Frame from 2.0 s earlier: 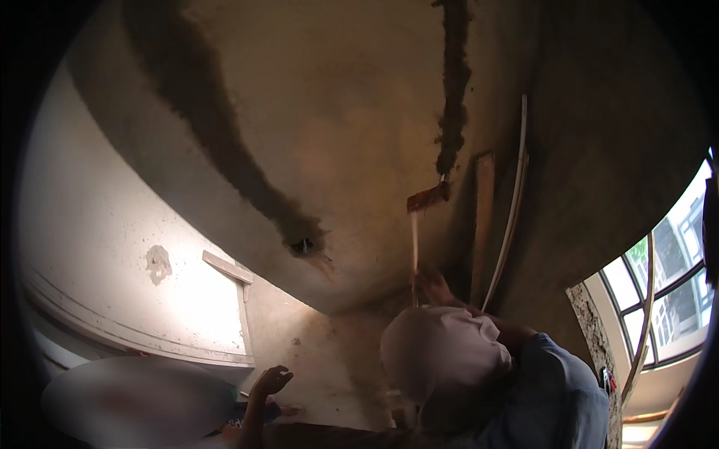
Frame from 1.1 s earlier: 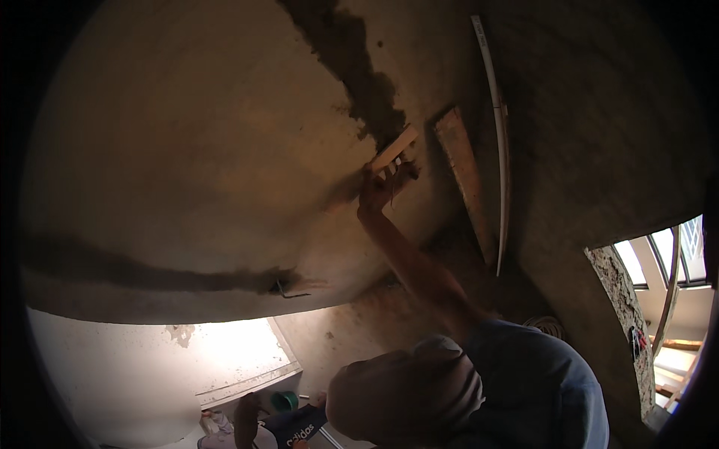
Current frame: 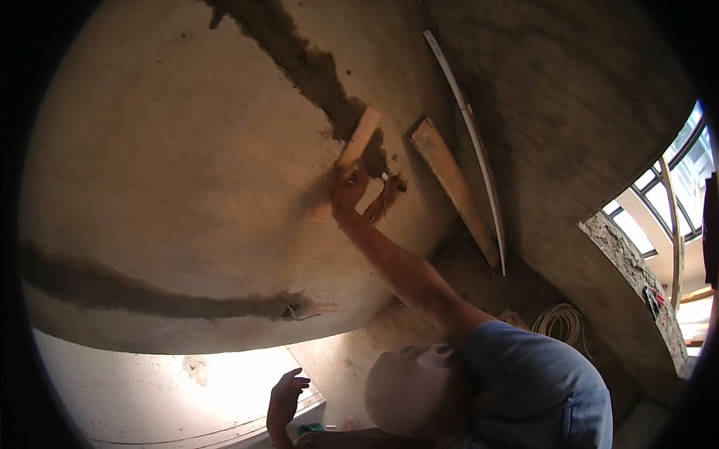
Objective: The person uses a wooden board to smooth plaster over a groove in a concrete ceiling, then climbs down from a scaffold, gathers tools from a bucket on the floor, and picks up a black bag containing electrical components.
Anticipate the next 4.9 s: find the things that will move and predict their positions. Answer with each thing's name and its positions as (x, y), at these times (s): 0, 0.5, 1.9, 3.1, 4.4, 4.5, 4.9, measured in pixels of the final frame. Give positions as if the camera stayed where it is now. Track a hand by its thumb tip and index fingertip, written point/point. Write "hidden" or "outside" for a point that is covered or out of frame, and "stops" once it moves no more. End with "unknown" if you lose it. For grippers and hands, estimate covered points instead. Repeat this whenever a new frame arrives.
flat wooden smoothing board: (348, 161) (367, 148) (308, 79) (337, 115) (313, 113) (319, 108) (296, 57)
left hand: (302, 382)/(301, 370) (307, 377)/(309, 362) (306, 368)/(308, 355) (307, 365)/(308, 353) (304, 366)/(306, 356) (302, 367)/(303, 357) (295, 363)/(296, 355)
right hand: (340, 162)/(360, 162) (357, 139)/(374, 138) (298, 74)/(328, 72) (330, 116)/(347, 110) (330, 132)/(317, 109) (336, 126)/(321, 105) (320, 71)/(294, 57)

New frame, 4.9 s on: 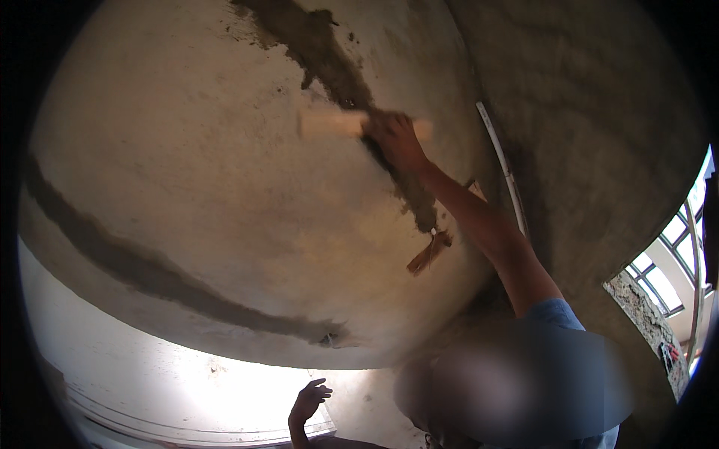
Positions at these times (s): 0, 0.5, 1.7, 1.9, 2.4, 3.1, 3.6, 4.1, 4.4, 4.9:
flat wooden smoothing board: (365, 125) (369, 122) (334, 30) (361, 19) (316, 4) (356, 93) (306, 55) (314, 55) outside outside
left hand: (323, 388)/(324, 382) (318, 384)/(320, 376) (317, 371)/(319, 363) (320, 366)/(321, 361) (319, 368)/(320, 363) (317, 370)/(319, 364) (309, 379)/(309, 372) (308, 379)/(308, 373) (313, 370)/(313, 364) (162, 216)/(166, 208)
right hand: (384, 140)/(364, 125) (391, 132)/(369, 121) (347, 48)/(331, 32) (369, 39)/(356, 23) (327, 26)/(313, 7) (373, 102)/(346, 87) (330, 67)/(308, 57) (333, 70)/(307, 55) outside outside

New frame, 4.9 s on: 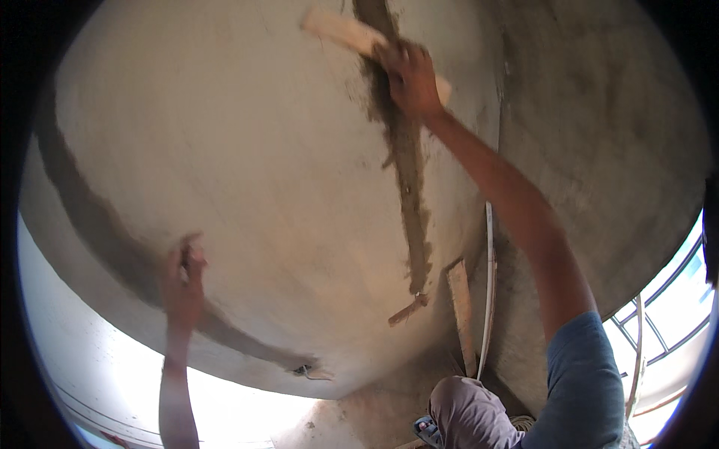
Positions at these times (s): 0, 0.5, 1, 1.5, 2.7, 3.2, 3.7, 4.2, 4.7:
flat wooden smoothing board: (380, 49) (374, 40) outside outside outside outside outside outside outside
right hand: (394, 68)/(375, 44) (393, 65)/(373, 30) (351, 17)/outside (361, 14)/outside outside outside unknown

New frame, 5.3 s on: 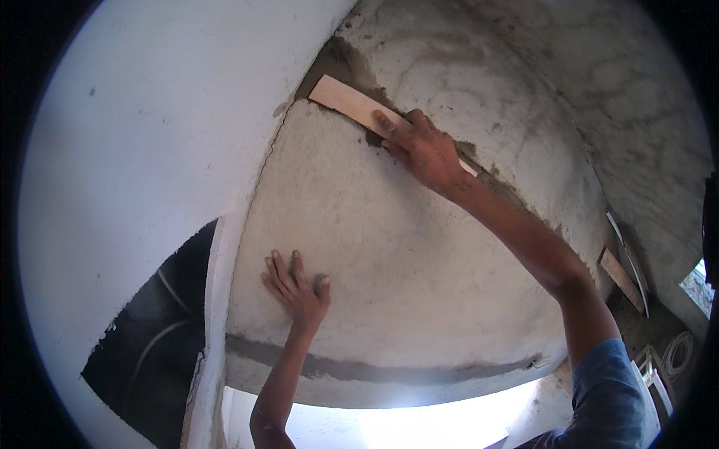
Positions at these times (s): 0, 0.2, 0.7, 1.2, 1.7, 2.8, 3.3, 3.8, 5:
flat wooden smoothing board: (392, 125) (416, 137) (446, 143) (435, 171) (408, 160) (399, 142) (430, 85) (390, 83) (392, 34)
right hand: (389, 148)/(378, 117) (417, 160)/(407, 129) (449, 165)/(445, 135) (427, 198)/(437, 173) (401, 181)/(408, 160) (415, 153)/(388, 135) (440, 102)/(420, 80) (419, 98)/(381, 88) (407, 49)/(375, 43)

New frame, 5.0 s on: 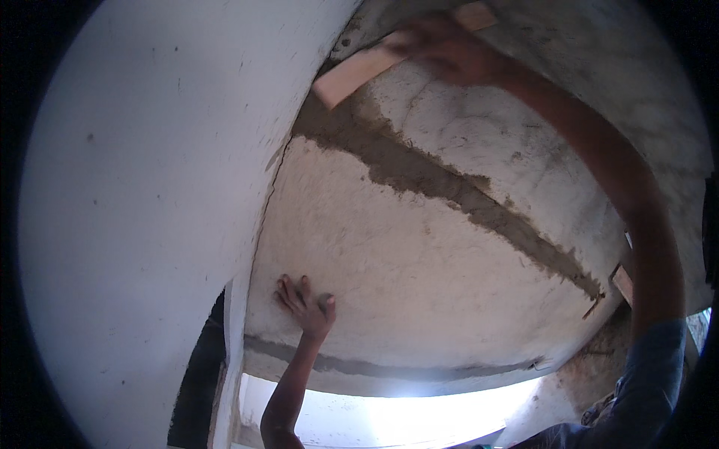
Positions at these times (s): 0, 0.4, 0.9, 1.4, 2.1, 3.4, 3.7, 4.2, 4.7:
flat wooden smoothing board: (400, 47) (387, 100) (442, 60) (464, 246) (480, 191) (500, 203) (536, 266) (478, 255) (473, 249)
right hand: (419, 62)/(379, 62) (414, 109)/(376, 107) (450, 90)/(428, 71) (472, 251)/(444, 251) (481, 198)/(454, 195) (514, 213)/(504, 198) (537, 280)/(531, 265) (480, 274)/(478, 253) (473, 270)/(476, 250)

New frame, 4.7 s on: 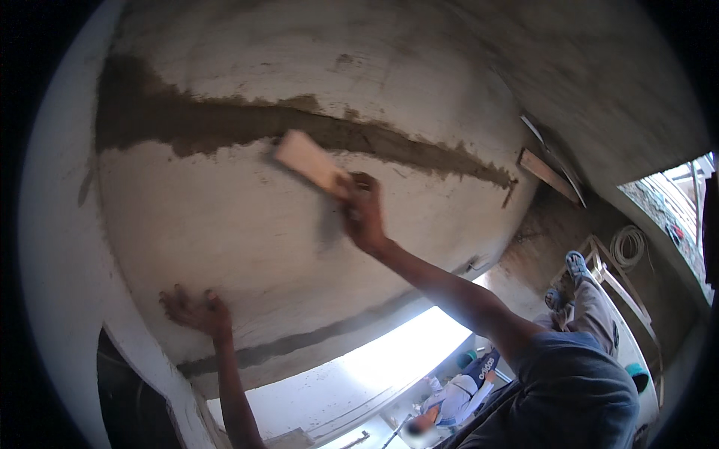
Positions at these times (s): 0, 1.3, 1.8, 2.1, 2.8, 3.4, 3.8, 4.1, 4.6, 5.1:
flat wooden smoothing board: (335, 180) (520, 340) (574, 280) (637, 299) (585, 268) hidden hidden hidden (529, 299) hidden
left hand: (209, 292)/(176, 285) (212, 292)/(183, 287) (546, 368)/(545, 360) (552, 377)/(551, 372) (572, 392)/(572, 389) (574, 403)/(575, 403) (585, 418)/(593, 414) (582, 396)/(585, 389) (597, 383)/(599, 375) (648, 373)/(650, 359)
right hand: (346, 202)/(337, 180) (521, 311)/(527, 305) (581, 288)/(581, 277) (629, 310)/(630, 297) (594, 269)/(590, 252) (594, 334)/(595, 326) (590, 329)/(596, 324) (553, 350)/(560, 343) (532, 302)/(528, 299) (536, 279)/(530, 277)

